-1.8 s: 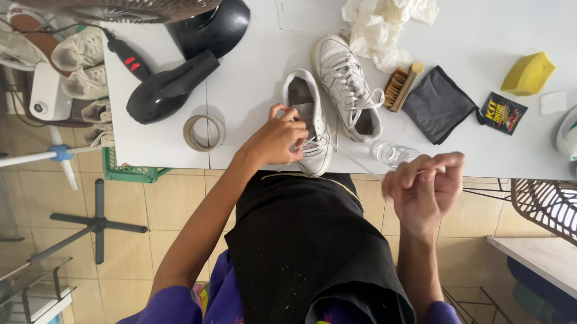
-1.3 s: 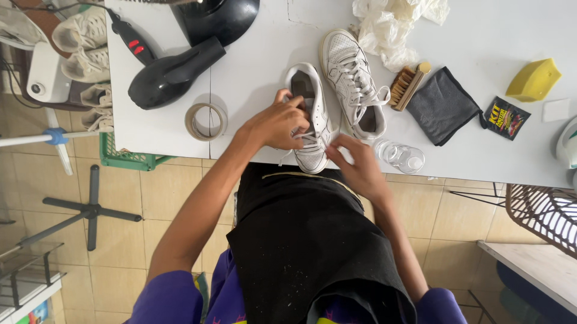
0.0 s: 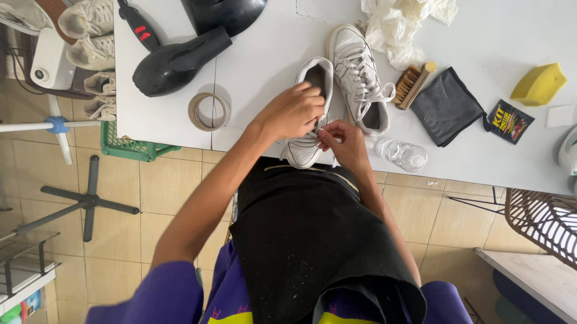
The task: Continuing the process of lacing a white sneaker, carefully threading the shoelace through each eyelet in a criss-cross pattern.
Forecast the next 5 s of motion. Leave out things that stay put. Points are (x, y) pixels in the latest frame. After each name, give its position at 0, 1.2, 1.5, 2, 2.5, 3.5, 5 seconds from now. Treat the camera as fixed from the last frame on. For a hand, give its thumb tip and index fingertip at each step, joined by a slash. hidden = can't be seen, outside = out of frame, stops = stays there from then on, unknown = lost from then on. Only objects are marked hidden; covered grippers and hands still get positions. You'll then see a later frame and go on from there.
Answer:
white shoelace: (311, 138) (309, 134) (308, 136) (331, 160) (337, 265) (395, 263) (299, 138)
left hand: (314, 118)/(316, 119) (311, 118)/(303, 115) (293, 126)/(290, 134) (268, 188)/(286, 218) (307, 98)/(335, 164) unknown
right hand: (317, 131)/(320, 132) (319, 131)/(324, 135) (327, 137)/(331, 139) (378, 201)/(362, 195) (516, 223)/(514, 208) unknown

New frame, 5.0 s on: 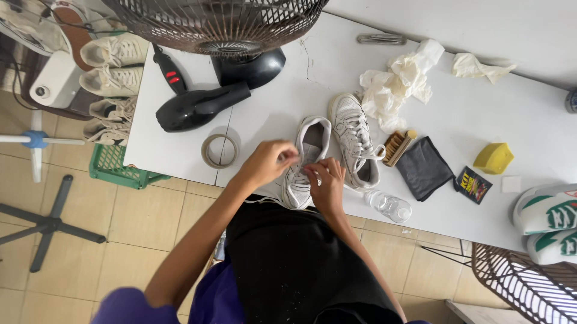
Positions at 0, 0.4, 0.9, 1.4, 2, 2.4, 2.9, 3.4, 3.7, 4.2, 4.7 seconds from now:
white shoelace: (300, 178) (297, 175) (281, 177) (303, 170) (301, 171) (303, 172) (291, 173) (331, 219) (320, 179) (312, 181) (312, 180)
left hand: (300, 159)/(300, 155) (293, 166)/(296, 164) (208, 169)/(219, 159) (280, 161)/(281, 166) (280, 158)/(283, 164) (294, 163)/(292, 168) (292, 182)/(289, 165) (329, 217)/(333, 209) (271, 171)/(268, 175) (316, 189)/(320, 178) (315, 176)/(318, 175)
right hand: (305, 169)/(307, 169) (298, 169)/(303, 169) (313, 181)/(316, 177) (318, 176)/(322, 166) (321, 162)/(315, 156) (314, 154)/(312, 153) (293, 181)/(292, 173) (353, 214)/(350, 218) (384, 182)/(383, 183) (317, 180)/(322, 174) (318, 174)/(319, 174)

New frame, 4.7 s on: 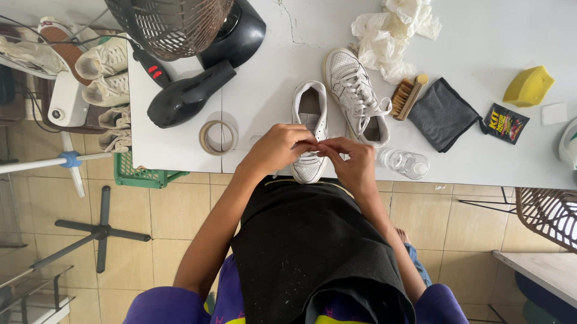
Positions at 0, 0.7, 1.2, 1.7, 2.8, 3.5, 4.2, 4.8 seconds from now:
white shoelace: (312, 152) (310, 147) (310, 146) (311, 146) (312, 148) (314, 151) (314, 149) (330, 149)
left hand: (315, 148)/(318, 146) (310, 139)/(306, 140) (315, 137)/(310, 136) (315, 137)/(312, 134) (317, 141)/(315, 137) (316, 148)/(312, 137) (311, 146)/(303, 144) (339, 157)/(339, 151)
right hand: (317, 145)/(318, 144) (317, 127)/(315, 123) (321, 129)/(320, 125) (322, 128)/(322, 125) (325, 132)/(330, 118) (321, 144)/(325, 136) (318, 148)/(322, 136) (338, 143)/(338, 140)

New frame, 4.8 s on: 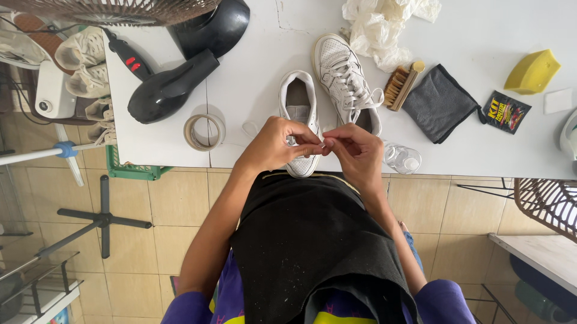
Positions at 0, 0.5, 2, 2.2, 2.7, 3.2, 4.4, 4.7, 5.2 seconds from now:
white shoelace: (316, 147) (315, 148) (310, 147) (310, 146) (303, 141) (304, 141) (308, 144) stops
left hand: (325, 155)/(324, 149) (322, 147)/(319, 147) (312, 139)/(315, 140) (312, 135)/(309, 138) (307, 128)/(301, 130) (312, 131)/(306, 132) (312, 133)/(308, 131) (316, 134)/(311, 130) (307, 137)/(307, 135)
right hand: (324, 140)/(324, 137) (325, 142)/(326, 145) (318, 137)/(321, 141) (318, 136)/(319, 141) (316, 118)/(314, 113) (318, 119)/(316, 114) (315, 138)/(321, 128) stops

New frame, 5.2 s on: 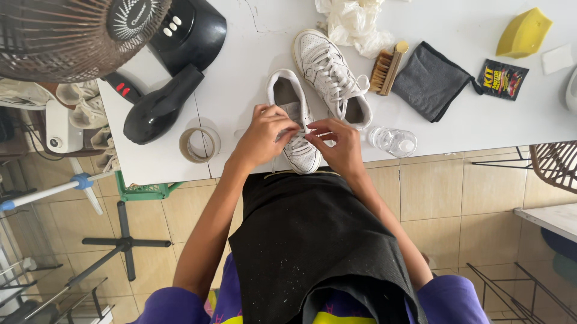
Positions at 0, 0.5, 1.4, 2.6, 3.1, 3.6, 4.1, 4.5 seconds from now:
left hand: (297, 135)/(297, 133) (307, 142)/(305, 139) (308, 169)/(306, 167) (300, 128)/(300, 128) (303, 135)/(303, 133) (303, 135)/(296, 126) (305, 140)/(298, 128) (306, 138)/(298, 136)
right hand: (306, 136)/(310, 125) (307, 133)/(309, 137) (307, 164)/(308, 165) (322, 117)/(315, 110) (319, 130)/(315, 126) (310, 135)/(311, 128) (314, 133)/(311, 132) (309, 135)/(314, 143)

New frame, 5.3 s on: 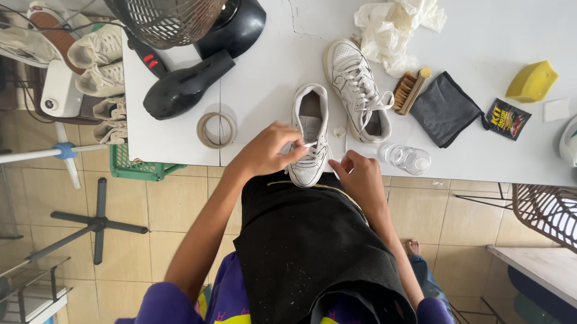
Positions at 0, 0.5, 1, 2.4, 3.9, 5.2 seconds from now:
white sneaker: (308, 135) (308, 135) (308, 135) (313, 132) (318, 149) (318, 149)
white shoelace: (310, 150) (303, 145) (310, 147) (315, 149) (324, 162) (399, 223)
left hand: (307, 149)/(302, 153) (288, 148)/(291, 142) (299, 149)/(302, 144) (318, 139)/(314, 132) (249, 182)/(270, 212) (565, 140)/(531, 100)
right hand: (330, 164)/(342, 166) (319, 145)/(326, 142) (325, 147)/(334, 145) (325, 143)/(329, 138) (379, 186)/(364, 177) outside/(571, 58)

